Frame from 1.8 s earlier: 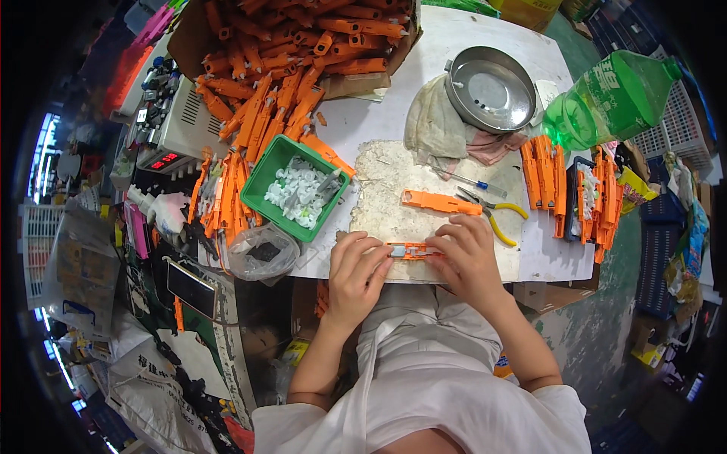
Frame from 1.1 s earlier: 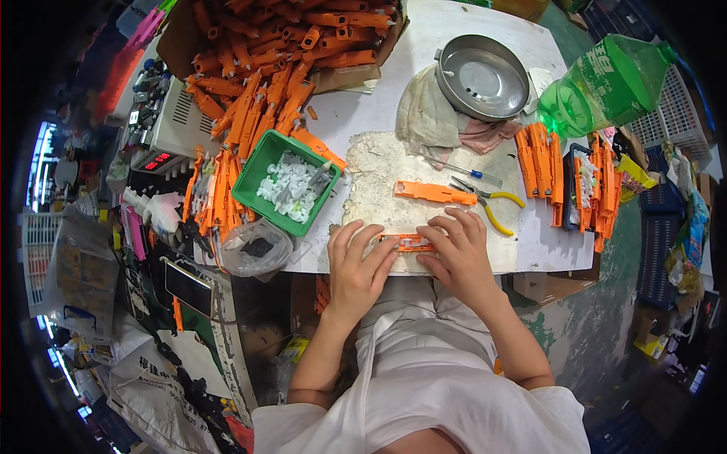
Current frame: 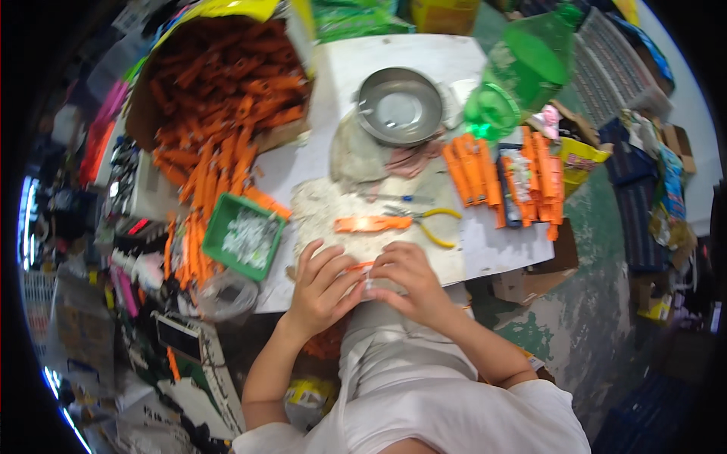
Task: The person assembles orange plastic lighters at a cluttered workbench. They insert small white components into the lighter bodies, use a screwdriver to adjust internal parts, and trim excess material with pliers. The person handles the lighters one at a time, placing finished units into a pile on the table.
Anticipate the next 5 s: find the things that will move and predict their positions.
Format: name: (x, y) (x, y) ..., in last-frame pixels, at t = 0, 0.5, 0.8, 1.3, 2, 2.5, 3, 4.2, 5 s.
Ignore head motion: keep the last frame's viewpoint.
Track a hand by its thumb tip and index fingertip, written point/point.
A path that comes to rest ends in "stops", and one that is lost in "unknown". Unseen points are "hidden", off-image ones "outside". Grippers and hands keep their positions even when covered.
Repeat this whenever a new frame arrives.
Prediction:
small white plastic insert: hidden hidden hidden hidden hidden hidden (284, 275) (380, 285) hidden
left hand: (360, 285)/(359, 278) (487, 262)/(490, 254) (526, 206)/(527, 194) (309, 197)/(303, 182) (243, 236)/(240, 228) (243, 230)/(237, 229) (304, 274)/(297, 267) (371, 290)/(384, 289) (357, 301)/(344, 282)
right hand: (374, 291)/(377, 277) (515, 261)/(513, 261) (554, 258)/(551, 257) (544, 249)/(540, 250) (459, 264)/(461, 267) (433, 269)/(436, 270) (417, 275)/(414, 272) (383, 293)/(384, 279) (366, 272)/(366, 263)

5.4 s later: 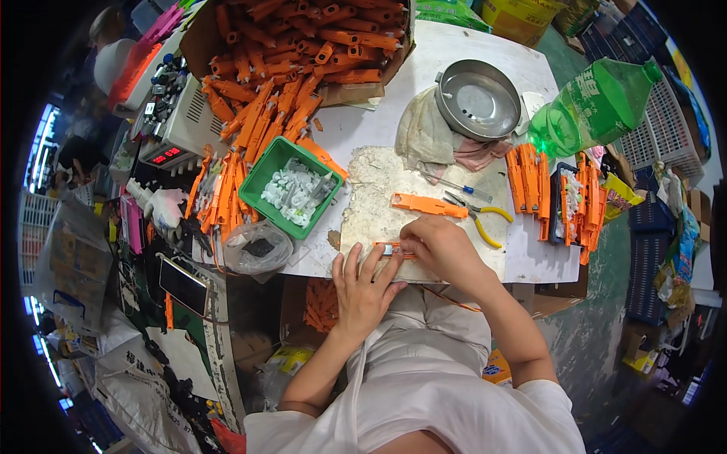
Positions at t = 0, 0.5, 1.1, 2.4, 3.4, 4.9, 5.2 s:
orange plastic cover half: (429, 205) (429, 205) (429, 205) (429, 205) (429, 205) (421, 204) (407, 237)
small silver metal component: (387, 250) (390, 250) (390, 253) (405, 282) (414, 290) (385, 248) (385, 251)
left hand: (401, 284)/(397, 257) (388, 272)/(386, 246) (383, 261)/(382, 247) (403, 285)/(399, 268) (409, 298)/(408, 280) (378, 255)/(378, 244) (380, 260)/(374, 235)
right hand: (408, 248)/(409, 240) (411, 261)/(414, 237) (403, 264)/(403, 243) (415, 292)/(426, 279) (419, 293)/(429, 285) (426, 225)/(428, 205) (425, 248)/(420, 223)

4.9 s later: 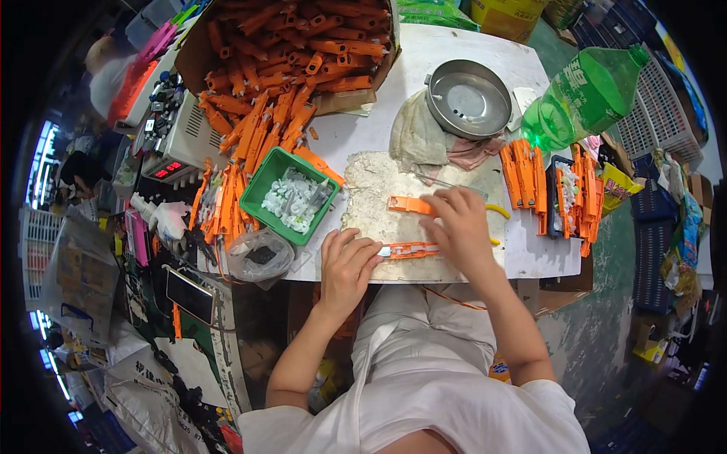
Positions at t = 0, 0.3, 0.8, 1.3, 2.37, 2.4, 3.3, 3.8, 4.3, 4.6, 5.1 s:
orange plastic lighter body: (409, 251) (403, 252) (402, 253) (414, 253) (444, 270) (446, 270) (456, 286) (396, 257) (416, 254) (412, 254) (416, 240)
orange plastic cover half: (418, 205) (404, 239) (401, 248) (414, 250) hidden hidden hidden hidden hidden hidden hidden
twisted red and yellow test wire: (457, 301) (457, 301) (457, 301) (457, 301) (457, 301) (457, 301) (457, 301) (457, 301) (457, 301) (468, 304) (474, 304)
left hand: (379, 258)/(378, 247) (381, 263)/(373, 238) (387, 261)/(386, 243) (388, 264)/(388, 253) (428, 279)/(423, 266) (431, 281)/(423, 268) (456, 299)/(459, 289) (384, 271)/(408, 250) (397, 267)/(422, 239) (397, 263)/(421, 237) (409, 244)/(425, 226)
right hand: (424, 226)/(424, 206) (424, 249)/(417, 225) (417, 262)/(410, 241) (436, 258)/(454, 241) (468, 267)/(457, 257) (470, 266)/(459, 257) (475, 255)/(458, 260) (540, 282)/(522, 290) (491, 278)/(495, 276) (502, 284)/(504, 281) (516, 280)/(512, 277)

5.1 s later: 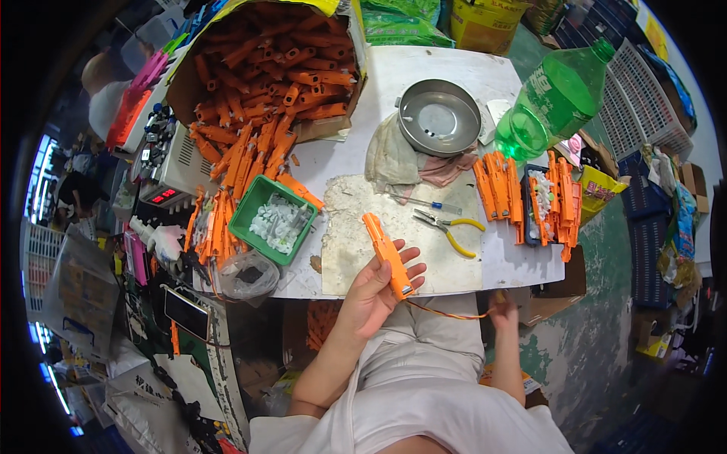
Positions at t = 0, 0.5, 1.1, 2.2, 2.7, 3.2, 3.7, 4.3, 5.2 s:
orange plastic lighter body: (387, 257) (389, 242) (395, 214) (453, 176) (454, 175) (448, 175) (457, 164) hidden hidden
twisted red and yellow test wire: (450, 314) (455, 306) hidden (486, 296) (490, 298) (487, 303) (462, 309) (366, 390) (494, 341)
left hand: (382, 261)/(399, 243) (409, 257)/(400, 235) (394, 243)/(374, 215) (400, 259)/(401, 245) (400, 259)/(404, 245) (401, 260)/(404, 246) (405, 256)/(408, 243) (330, 188)/(325, 174) (408, 214)/(419, 202)
right hand: (504, 289)/(500, 286) (419, 295)/(439, 277) (405, 253)/(421, 246) (447, 206)/(461, 215) (447, 205)/(462, 215) (442, 204)/(455, 212) (448, 202)/(451, 208) (395, 311)/(406, 299) (417, 234)/(446, 222)

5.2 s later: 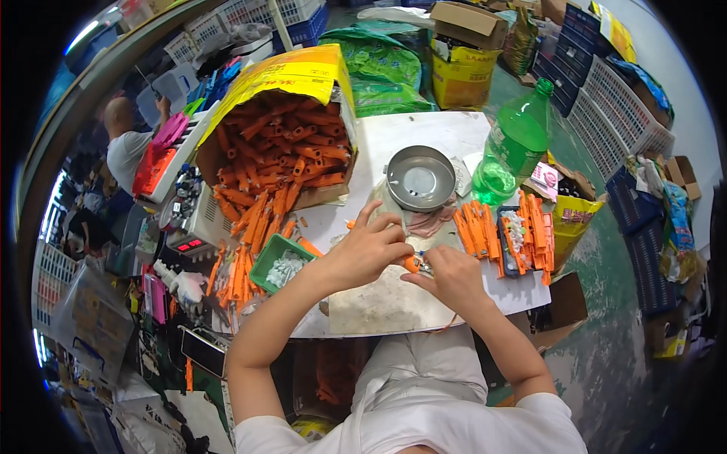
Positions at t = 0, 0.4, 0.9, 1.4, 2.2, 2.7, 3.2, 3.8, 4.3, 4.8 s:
orange plastic lighter: (403, 260) (409, 266) (415, 241) (403, 261) (438, 225) (378, 271) (390, 301) (382, 309) (380, 303) (381, 300)
yellow-handled pliers: (432, 268) (432, 268) (432, 268) (432, 268) (432, 268) (432, 268) (433, 269) (445, 267) (411, 299) (412, 317)
twisted red and yellow test wire: (446, 326) (440, 327) (442, 324) (412, 330) (449, 317) (420, 332) stops
small white plastic cap: hidden hidden hidden hidden hidden hidden hidden (383, 288) (387, 290) (404, 313)
left hand: (399, 260)/(407, 250) (399, 261)/(414, 260) (406, 247)/(390, 220) (415, 272)/(403, 251) (404, 287)/(397, 270) (374, 268)/(371, 250) (386, 287)/(395, 282) (369, 283)/(388, 287) (377, 287)/(386, 283) (385, 302)/(386, 295)
right hand: (408, 277)/(431, 265) (407, 280)/(423, 277) (419, 273)/(431, 271) (410, 293)/(422, 290) (436, 253)/(450, 258) (444, 327)/(448, 317) (441, 292)/(447, 279) (456, 283)/(454, 306) (415, 317)/(422, 310) (417, 330)/(424, 344)

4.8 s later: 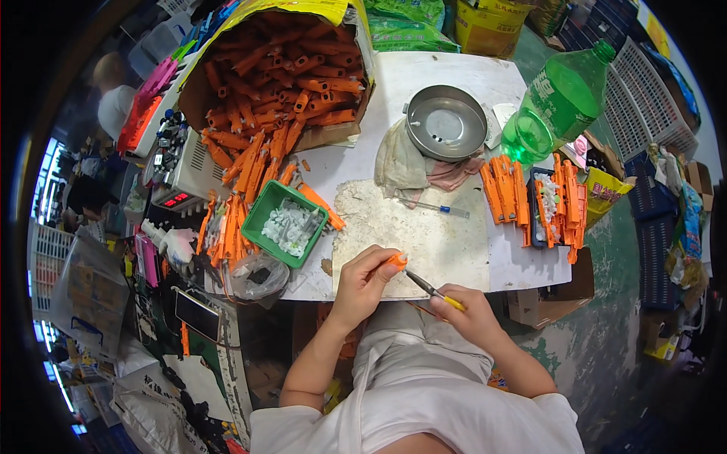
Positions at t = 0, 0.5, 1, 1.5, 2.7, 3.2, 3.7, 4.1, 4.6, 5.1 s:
orange plastic lighter: (394, 263) (336, 266) (416, 303) (408, 290) (397, 283) (397, 280) (397, 279) (390, 279) (374, 260) (386, 306)
yellow-handled pliers: (433, 292) (465, 308) (465, 334) (445, 318) (439, 312) (439, 310) (437, 309) (433, 303) (440, 265) (443, 285)
small white plastic cap: (420, 279) (439, 309) (457, 338) (415, 301) (406, 296) (406, 293) hidden hidden hidden (400, 307)
left hand: (398, 266)/(399, 257) (324, 253)/(340, 245) (411, 294)/(430, 294) (403, 288)/(420, 280) (403, 290)/(403, 274) (403, 286)/(403, 271) (402, 284)/(400, 270) (391, 280)/(393, 270) (377, 265)/(378, 252) (397, 295)/(406, 287)
right hand: (433, 300)/(438, 315) (470, 320)/(469, 336) (470, 347)/(467, 357) (436, 329)/(444, 342) (434, 323)/(443, 335) (433, 321)/(440, 327) (431, 322)/(437, 329) (428, 315)/(443, 316) (435, 285)/(450, 280) (441, 296)/(459, 283)

